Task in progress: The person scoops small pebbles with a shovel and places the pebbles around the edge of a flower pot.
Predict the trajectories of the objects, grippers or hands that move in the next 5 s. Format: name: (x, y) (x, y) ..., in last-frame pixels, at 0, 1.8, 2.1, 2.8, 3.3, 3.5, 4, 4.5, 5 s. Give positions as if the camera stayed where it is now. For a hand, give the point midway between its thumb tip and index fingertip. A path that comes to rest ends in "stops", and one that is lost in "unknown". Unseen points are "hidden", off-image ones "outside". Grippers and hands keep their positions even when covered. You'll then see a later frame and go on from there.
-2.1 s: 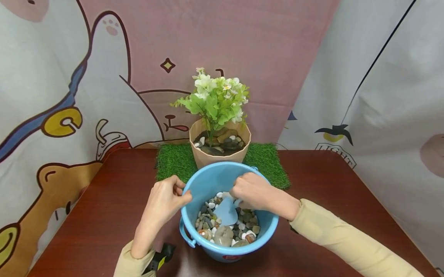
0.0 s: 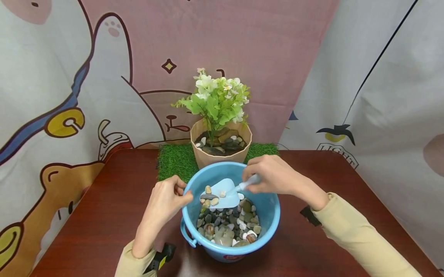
light blue plastic shovel: (232, 192) (238, 136) (233, 134) (222, 133) (221, 132) (220, 132) (232, 130) (242, 143) (240, 183)
scoop of tan and gray pebbles: (210, 197) (224, 139) (223, 138) hidden hidden hidden hidden hidden hidden
right hand: (250, 187) (253, 133) (248, 131) (238, 127) (235, 127) (236, 127) (251, 133) (267, 147) (260, 175)

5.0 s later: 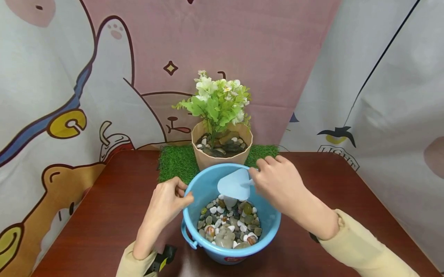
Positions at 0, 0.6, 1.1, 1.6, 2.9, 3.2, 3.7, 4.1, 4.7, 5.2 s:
light blue plastic shovel: (241, 184) (231, 204) (225, 207) (228, 207) (226, 207) (226, 207) (223, 206) (225, 203) (241, 179) (256, 153)
scoop of white and dark gray pebbles: hidden hidden hidden hidden (209, 212) (207, 214) (202, 212) (201, 208) (221, 180) (236, 152)
right hand: (262, 176) (249, 197) (240, 199) (245, 200) (241, 202) (242, 203) (243, 200) (245, 198) (266, 177) (280, 154)

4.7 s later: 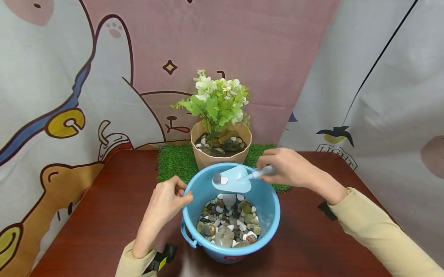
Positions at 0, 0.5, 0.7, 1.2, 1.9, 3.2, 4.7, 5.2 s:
light blue plastic shovel: (241, 178) (255, 153) (257, 148) (259, 141) (257, 139) (236, 199) (226, 213) (229, 214)
scoop of white and dark gray pebbles: (221, 179) (236, 151) (238, 147) (241, 142) hidden hidden hidden hidden
right hand: (266, 176) (279, 153) (280, 148) (276, 140) (273, 138) (256, 194) (244, 209) (249, 172)

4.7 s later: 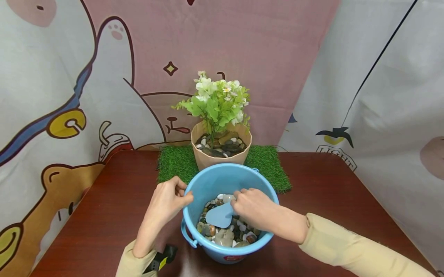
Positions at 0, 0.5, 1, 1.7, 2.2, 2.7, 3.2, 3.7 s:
beige flower pot with white flowers: (221, 145) (221, 145) (221, 145) (221, 145) (221, 145) (235, 143) (251, 145) (256, 146)
left hand: (192, 194) (193, 182) (196, 144) (200, 146) (199, 144) (213, 142) (229, 144) (236, 144)
right hand: (244, 209) (249, 173) (255, 138) (253, 143) (256, 143) (272, 141) (290, 142) (296, 143)

